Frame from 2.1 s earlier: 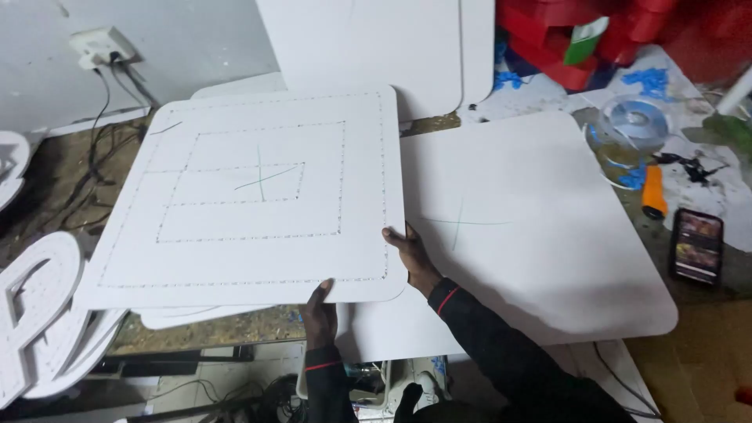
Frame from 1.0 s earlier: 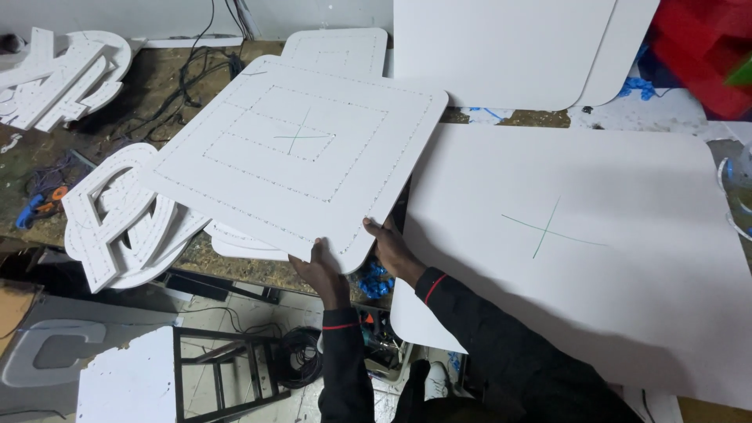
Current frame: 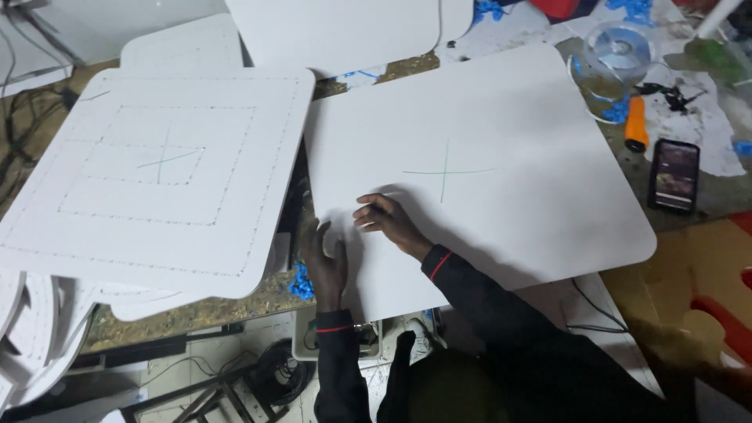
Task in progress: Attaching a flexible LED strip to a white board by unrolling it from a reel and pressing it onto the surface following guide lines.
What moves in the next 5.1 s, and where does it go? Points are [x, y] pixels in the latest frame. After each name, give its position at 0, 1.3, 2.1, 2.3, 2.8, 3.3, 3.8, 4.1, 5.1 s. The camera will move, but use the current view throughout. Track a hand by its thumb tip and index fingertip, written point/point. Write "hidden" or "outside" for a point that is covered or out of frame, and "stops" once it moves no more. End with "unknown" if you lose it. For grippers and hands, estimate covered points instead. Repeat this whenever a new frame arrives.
orange utility knife: [636, 123] [636, 123] [634, 112] [687, 89] [695, 106] stops
translucent LED strip reel: [618, 51] [618, 51] [618, 51] [618, 51] [618, 51] [610, 54] [619, 37] [556, 125] [487, 179]
flexible LED strip with blue backing: [591, 103] [591, 103] [591, 103] [591, 103] [591, 103] [591, 103] [629, 98] [562, 194] [416, 290]
left hand: [339, 240]/[328, 221] [522, 200]/[509, 186] [520, 195]/[509, 187] [512, 187]/[505, 180] [583, 186]/[575, 175] [584, 184]/[574, 175] [577, 171]/[553, 156] [536, 154]/[513, 144] [389, 311]/[390, 309]
right hand: [362, 209]/[358, 199] [571, 169]/[565, 160] [651, 119]/[657, 93] [691, 108]/[710, 73] [628, 101]/[621, 79] [598, 89]/[603, 67] [669, 64]/[658, 60] [612, 150]/[599, 142] [500, 204]/[486, 211]

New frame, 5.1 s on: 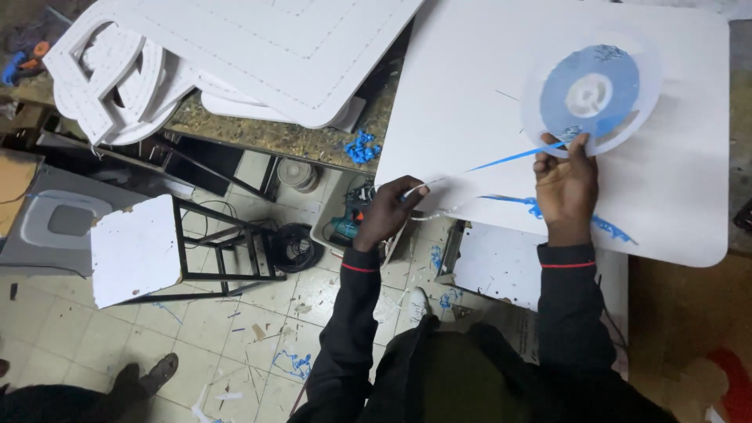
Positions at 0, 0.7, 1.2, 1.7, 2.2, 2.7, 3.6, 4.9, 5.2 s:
translucent LED strip reel: [590, 94] [661, 136] [653, 141] stops
flexible LED strip with blue backing: [458, 188] [486, 179] [485, 181] [502, 191] [548, 196] [542, 206] [521, 205] [537, 202] [529, 204]
left hand: [428, 190]/[429, 192] [415, 207]/[417, 197] [483, 214]/[479, 201] [484, 210]/[479, 201] [518, 231]/[527, 225] [512, 245]/[509, 246] [504, 245]/[504, 254] [486, 230]/[482, 232] [470, 226]/[464, 233]
right hand: [585, 134]/[566, 137] [647, 153]/[642, 153] [518, 205]/[512, 177] [498, 219]/[490, 212] [532, 226]/[526, 199] [533, 225]/[528, 217] [514, 245]/[506, 240] [596, 193]/[590, 195] [594, 187]/[589, 174]

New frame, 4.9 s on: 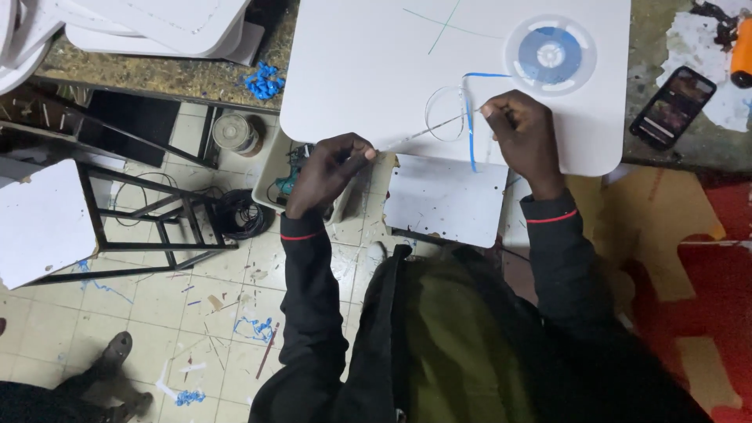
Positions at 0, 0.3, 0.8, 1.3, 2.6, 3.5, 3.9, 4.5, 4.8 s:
flexible LED strip with blue backing: [437, 125] [430, 128] [450, 108] [454, 100] [451, 92] [418, 75] [457, 80] [488, 126] [537, 113]
left hand: [375, 151]/[375, 154] [359, 148]/[356, 157] [385, 148]/[387, 151] [403, 140]/[407, 141] [429, 128]/[428, 127] [268, 94]/[276, 98] [277, 60]/[275, 61] [440, 108]/[452, 93] [423, 63]/[417, 68]
right hand: [486, 106]/[481, 109] [484, 100]/[479, 87] [390, 147]/[383, 140] [412, 133]/[409, 131] [431, 130]/[431, 123] [557, 62]/[559, 65] [695, 109]/[703, 108] [667, 58]/[669, 44] [751, 57]/outside

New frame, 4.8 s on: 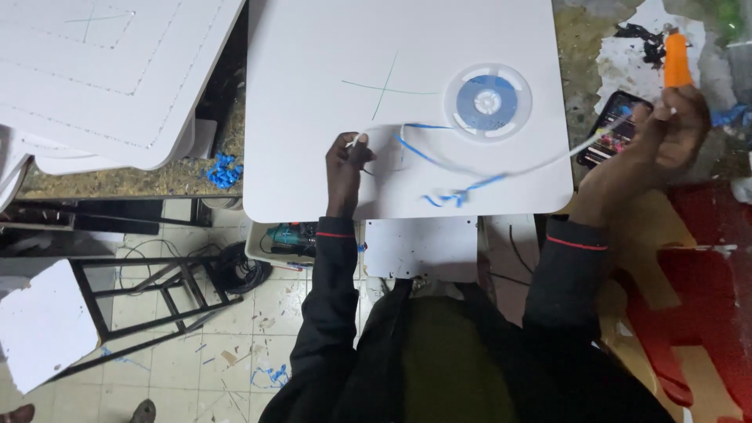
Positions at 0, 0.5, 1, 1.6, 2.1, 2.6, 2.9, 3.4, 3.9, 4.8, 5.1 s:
flexible LED strip with blue backing: [476, 174] [459, 129] [372, 124] [336, 140] [326, 135] [322, 138] [335, 142] stops
left hand: [364, 137]/[361, 140] [386, 146]/[359, 120] [445, 172]/[450, 156] [377, 223]/[380, 220] [300, 190]/[301, 188] [264, 201]/[264, 197] [255, 208]/[250, 197] [315, 221]/[308, 208] [330, 218]/[319, 200] stops
right hand: [658, 108]/[675, 96] [569, 109]/[551, 99] [436, 172]/[431, 121] [385, 227]/[351, 188] [316, 195]/[312, 172] [289, 201]/[286, 200] [321, 204]/[322, 205] [340, 197]/[343, 201] [338, 191]/[341, 195] stops

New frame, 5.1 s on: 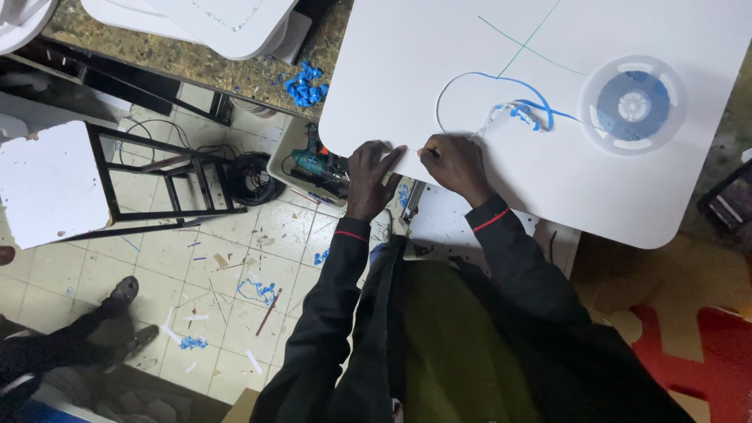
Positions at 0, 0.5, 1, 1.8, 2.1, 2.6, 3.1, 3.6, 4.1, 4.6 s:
flexible LED strip with blue backing: [447, 96] [446, 99] [444, 102] [446, 105] [440, 110] stops
left hand: [401, 173]/[405, 149] [406, 175]/[413, 150] [405, 172]/[413, 152] [387, 171]/[406, 149] [399, 148]/[406, 143] [404, 147]/[402, 149] [412, 150]/[405, 140] [393, 157]/[394, 141] [402, 149]/[405, 144] [390, 165]/[397, 150]
right hand: [424, 152]/[425, 158] [423, 152]/[427, 161] [443, 159]/[442, 144] [453, 165]/[451, 165] [448, 169]/[442, 167] [448, 174]/[446, 175] [453, 171]/[451, 170] stops

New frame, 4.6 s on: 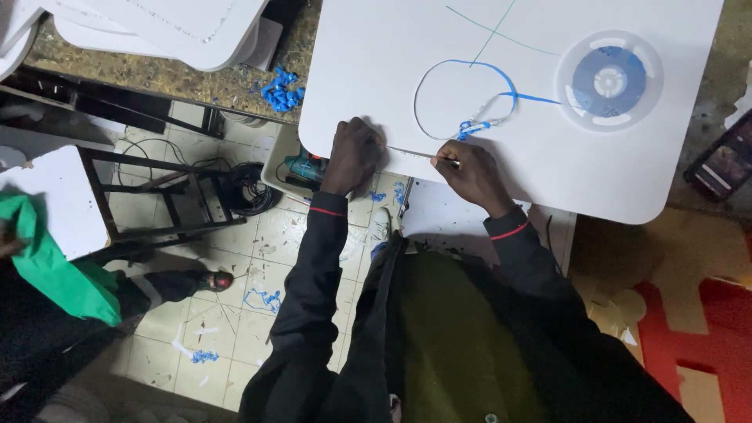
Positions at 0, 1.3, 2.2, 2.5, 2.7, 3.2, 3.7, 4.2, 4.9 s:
flexible LED strip with blue backing: [417, 108] [421, 106] [424, 110] [424, 111] [424, 109] [426, 105] [436, 126] [437, 125] [467, 122]
left hand: [375, 164]/[380, 147] [385, 148]/[374, 132] [382, 150]/[375, 132] [384, 148]/[375, 133] [391, 158]/[403, 146] [442, 189]/[450, 160] [436, 183]/[453, 160] [441, 182]/[456, 159] [401, 158]/[420, 136]
right hand: [439, 164]/[436, 164] [457, 162]/[455, 166] [459, 162]/[461, 166] [459, 160]/[461, 168] [458, 159]/[461, 167] [456, 155]/[457, 162] [507, 139]/[518, 126] [468, 163]/[472, 148] [534, 148]/[533, 152]

